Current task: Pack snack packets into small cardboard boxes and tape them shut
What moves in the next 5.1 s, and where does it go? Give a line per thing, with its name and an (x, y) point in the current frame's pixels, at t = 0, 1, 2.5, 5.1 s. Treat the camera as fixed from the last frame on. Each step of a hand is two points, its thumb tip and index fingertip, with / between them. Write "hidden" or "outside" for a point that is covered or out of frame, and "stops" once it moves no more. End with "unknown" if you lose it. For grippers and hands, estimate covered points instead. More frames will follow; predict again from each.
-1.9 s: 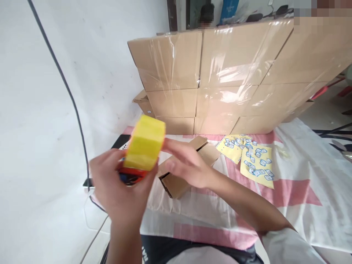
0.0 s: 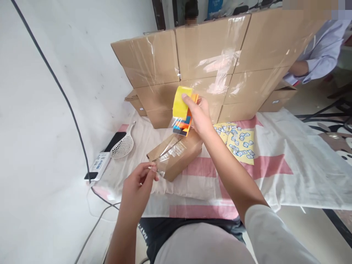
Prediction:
orange and blue tape dispenser with yellow roll: (183, 111) (201, 147) (246, 176) hidden
strip of clear tape: (167, 153) (176, 184) (213, 229) hidden
left hand: (158, 167)/(156, 164) (165, 188)/(169, 190) (196, 229)/(193, 233) (224, 201)/(220, 219)
right hand: (183, 89)/(182, 96) (211, 117)/(205, 126) (276, 155)/(262, 157) unknown

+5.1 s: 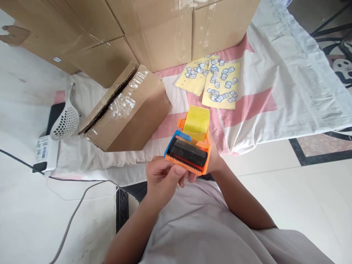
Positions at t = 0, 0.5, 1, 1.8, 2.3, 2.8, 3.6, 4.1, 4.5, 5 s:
orange and blue tape dispenser with yellow roll: hidden hidden (216, 114) outside (69, 106) (79, 98) stops
strip of clear tape: hidden hidden (195, 156) (118, 180) (66, 196) (75, 180) (77, 129) (98, 117) (112, 123) (30, 91)
left hand: (182, 166)/(183, 184) (187, 151)/(189, 173) (192, 148)/(192, 166) (109, 167)/(127, 183) (77, 193)/(96, 200) (86, 173)/(108, 181) (54, 121)/(68, 120) (60, 82)/(87, 97) (10, 70)/(22, 65) (30, 86)/(46, 127)

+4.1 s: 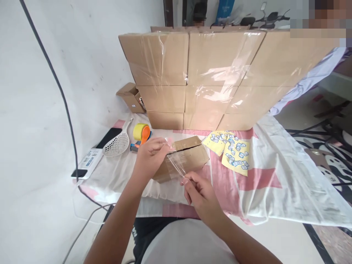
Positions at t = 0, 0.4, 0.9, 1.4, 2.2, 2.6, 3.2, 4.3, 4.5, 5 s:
long cardboard box with tape marks: (181, 158) (181, 158) (181, 158) (181, 158) (181, 158) (181, 158) (181, 158) (181, 158) (181, 158) (172, 160)
strip of clear tape: (177, 164) (182, 170) (168, 151) (160, 122) (172, 161) (177, 158) (179, 159) (177, 156) (176, 157) (173, 155)
left hand: (169, 143)/(173, 151) (152, 133)/(154, 130) (161, 145)/(153, 163) (153, 114)/(162, 113) (171, 143)/(169, 136) (175, 140)/(173, 142) (176, 140)/(175, 142) (174, 138)/(173, 141) (173, 139)/(172, 142) (167, 133)/(164, 135)
right hand: (183, 178)/(183, 189) (187, 183)/(186, 192) (177, 146)/(183, 158) (166, 134)/(168, 142) (177, 174)/(174, 179) (182, 172)/(179, 176) (183, 168)/(182, 179) (181, 167)/(181, 176) (182, 169)/(182, 179) (178, 161)/(182, 173)

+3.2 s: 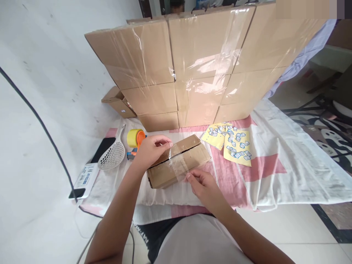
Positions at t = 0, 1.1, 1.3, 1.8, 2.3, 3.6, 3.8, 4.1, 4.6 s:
long cardboard box with tape marks: (177, 161) (177, 161) (177, 161) (174, 166) (173, 160) (172, 160) (172, 159) (175, 160) (186, 157)
strip of clear tape: (179, 163) (176, 161) (176, 162) (172, 162) (173, 160) stops
left hand: (173, 143)/(172, 145) (170, 142)/(170, 144) (169, 143)/(169, 146) (162, 139)/(159, 141) (167, 146)/(166, 148) (171, 147)/(160, 153) (172, 143)/(166, 150) (176, 140)/(169, 148) (171, 144)/(170, 145)
right hand: (185, 173)/(186, 184) (182, 173)/(184, 182) (183, 174)/(185, 185) (178, 168)/(184, 181) (179, 172)/(183, 181) (175, 168)/(187, 179) (192, 166)/(203, 177) (250, 159)/(254, 169) (237, 153)/(231, 154)

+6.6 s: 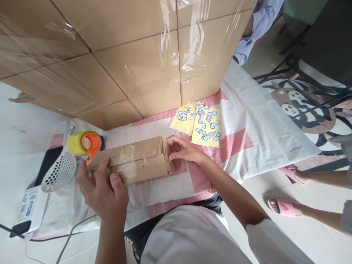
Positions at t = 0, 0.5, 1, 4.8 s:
long cardboard box with tape marks: (132, 161) (138, 166) (263, 94) hidden
cardboard box with notched end flaps: (39, 104) (39, 104) (39, 104) (108, 156)
right hand: (168, 159)/(165, 144) (174, 188)/(176, 140) (248, 114)/(292, 105) unknown

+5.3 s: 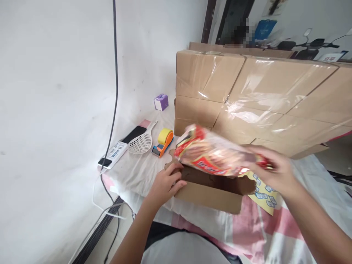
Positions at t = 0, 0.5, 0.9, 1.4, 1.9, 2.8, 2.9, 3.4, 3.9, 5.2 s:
cardboard box with notched end flaps: (209, 187) (208, 183) (209, 182) (206, 186) (206, 185) (207, 178) (207, 178) (206, 178) (206, 177) (203, 178)
red and clear snack packet: (217, 154) (204, 173) (205, 177) (205, 177) (205, 177) hidden hidden hidden hidden hidden
left hand: (183, 179)/(180, 184) (181, 177)/(180, 182) (184, 198)/(178, 172) (177, 186)/(181, 171) (180, 192)/(183, 186) (182, 176)/(186, 167) (183, 177)/(191, 169) (212, 200)/(209, 176) (210, 193)/(210, 175) (169, 147)/(156, 136)
right hand: (242, 161)/(239, 153) (225, 172)/(220, 176) (226, 162)/(224, 150) (250, 172)/(229, 169) (240, 165)/(229, 153) (232, 171)/(222, 175) (235, 175)/(222, 176) (228, 182)/(221, 165) (233, 178)/(233, 165) (232, 179)/(234, 166)

